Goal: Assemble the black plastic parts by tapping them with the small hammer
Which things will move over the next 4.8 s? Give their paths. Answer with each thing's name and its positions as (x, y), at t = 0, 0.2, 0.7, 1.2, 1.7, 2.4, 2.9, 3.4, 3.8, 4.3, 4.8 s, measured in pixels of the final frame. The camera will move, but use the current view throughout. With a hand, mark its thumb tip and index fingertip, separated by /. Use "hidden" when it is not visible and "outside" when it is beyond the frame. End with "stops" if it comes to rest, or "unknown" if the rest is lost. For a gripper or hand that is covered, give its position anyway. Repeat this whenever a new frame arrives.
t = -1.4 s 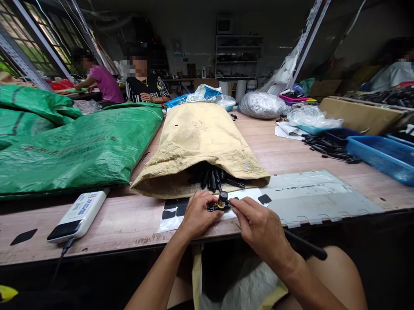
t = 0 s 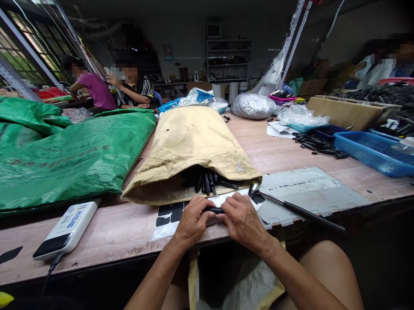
small hammer with black handle: (298, 208) (298, 208) (298, 208) (298, 208) (298, 208) (298, 208) (298, 208) (299, 212) (290, 231) (262, 234) (271, 237)
black plastic tube part: (215, 210) (215, 211) (216, 211) (216, 209) (244, 287) hidden hidden hidden hidden hidden hidden
black plastic tube part: hidden hidden hidden hidden hidden hidden (185, 181) (218, 210) (216, 210) stops
left hand: (212, 212)/(216, 211) (210, 212)/(215, 212) (211, 214)/(216, 213) (213, 211)/(216, 209) (237, 289)/(244, 284) (209, 193)/(208, 190) (186, 182)/(184, 181) (219, 214)/(218, 206) (218, 214)/(218, 208) stops
right hand: (221, 213)/(225, 216) (221, 213)/(224, 218) (221, 214)/(226, 220) (226, 213)/(230, 207) (259, 191)/(261, 191) (259, 191)/(261, 191) (260, 191)/(261, 191) (264, 194)/(265, 194) (254, 204)/(252, 200) (230, 210)/(220, 199) (238, 209)/(229, 200)

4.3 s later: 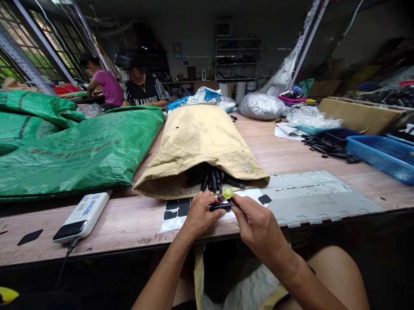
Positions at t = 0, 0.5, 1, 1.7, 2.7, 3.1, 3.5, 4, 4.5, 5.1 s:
small hammer with black handle: (268, 232) (277, 236) (309, 204) stops
black plastic tube part: (220, 207) (220, 208) (222, 206) (221, 203) (223, 203) (219, 201) (221, 203) (249, 257) (245, 252) (242, 263)
left hand: (223, 210)/(223, 207) (222, 211)/(223, 207) (221, 211)/(223, 205) (220, 207)/(224, 203) (221, 207)/(222, 201) (217, 196)/(220, 213) (221, 201)/(221, 218) (250, 253)/(248, 275) (242, 250)/(242, 269) (239, 256)/(239, 276)
right hand: (237, 208)/(227, 197) (244, 208)/(236, 198) (281, 194)/(270, 188) (228, 205)/(231, 208) (231, 211)/(231, 206) (262, 189)/(263, 189) (264, 188)/(265, 187) (268, 189)/(266, 187) (260, 245)/(251, 244) (248, 271)/(245, 268)

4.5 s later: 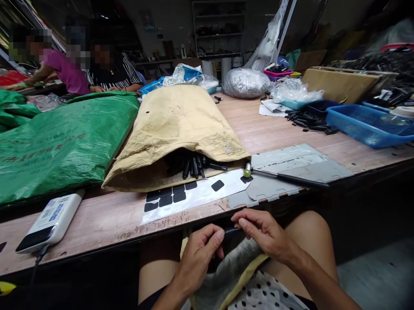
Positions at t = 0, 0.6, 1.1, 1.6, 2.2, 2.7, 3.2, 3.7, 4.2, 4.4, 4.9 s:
small hammer with black handle: (288, 178) (288, 178) (288, 178) (288, 178) (288, 178) (289, 179) (260, 208) (248, 209) (275, 201) (302, 192) (302, 187)
black plastic tube part: (226, 231) (224, 241) (222, 241) hidden hidden hidden hidden hidden hidden hidden hidden
left hand: (223, 229)/(225, 246) (220, 235)/(222, 252) (218, 238)/(219, 254) (214, 247)/(217, 246) (177, 170)/(176, 167) (203, 191)/(200, 188) (206, 195)/(207, 191) (206, 195)/(207, 193) (204, 196)/(204, 190) (204, 191)/(203, 186) (203, 191)/(202, 185)
right hand: (240, 223)/(232, 223) (228, 248)/(227, 245) (226, 248)/(228, 245) (261, 170)/(260, 166) (258, 172)/(258, 168) (260, 172)/(259, 169) (233, 187)/(225, 178) (218, 194)/(209, 184) (244, 177)/(238, 167) (266, 170)/(262, 163) (223, 188)/(221, 176)

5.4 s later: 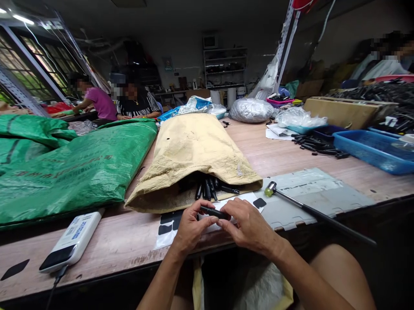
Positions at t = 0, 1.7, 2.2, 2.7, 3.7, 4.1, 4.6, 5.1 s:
small hammer with black handle: (319, 214) (319, 214) (319, 214) (319, 214) (321, 215) (314, 229) (269, 234) (273, 237)
black plastic tube part: (215, 213) (214, 216) (240, 300) hidden hidden hidden hidden hidden
left hand: (218, 216)/(213, 210) (219, 220)/(213, 217) outside/(246, 301) unknown
right hand: (221, 221)/(223, 219) (257, 199)/(258, 191) (277, 193)/(278, 190) (278, 193)/(278, 190) (280, 194)/(282, 191) (279, 193)/(282, 191) (237, 217)/(228, 207) (241, 215)/(232, 205)

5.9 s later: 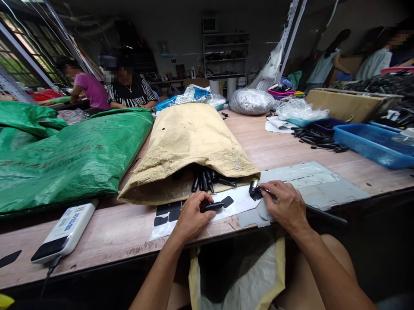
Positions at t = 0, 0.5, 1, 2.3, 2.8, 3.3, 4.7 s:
small hammer with black handle: (299, 206) (300, 205) (300, 205) (299, 204) (271, 224) (276, 226) (312, 205)
black plastic tube part: (212, 207) (236, 249) hidden hidden hidden hidden hidden
left hand: (211, 212)/(213, 205) (232, 252)/(235, 244) unknown
right hand: (265, 191)/(260, 186) (265, 192)/(260, 186) (264, 191)/(261, 186) (266, 190)/(265, 188) (238, 207)/(230, 198) (241, 207)/(233, 196) (275, 186)/(272, 180)

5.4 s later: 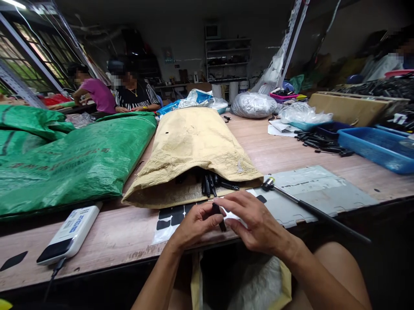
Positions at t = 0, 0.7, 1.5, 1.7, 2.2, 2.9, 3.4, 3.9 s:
black plastic tube part: (219, 217) (218, 213) (218, 218) (221, 221) (242, 270) hidden hidden hidden
black plastic tube part: hidden hidden hidden hidden hidden hidden (200, 185) (226, 208)
left hand: (224, 217)/(225, 216) (218, 217)/(218, 227) (227, 228)/(213, 226) (232, 234)/(215, 227) (250, 278)/(238, 276) (247, 258)/(244, 264) (201, 191)/(198, 188) (225, 214)/(225, 209)
right hand: (230, 217)/(217, 200) (219, 213)/(212, 211) (252, 193)/(249, 180) (271, 186)/(271, 177) (268, 188)/(270, 179) (267, 189)/(270, 178) (267, 189)/(270, 178) (270, 190)/(271, 179)

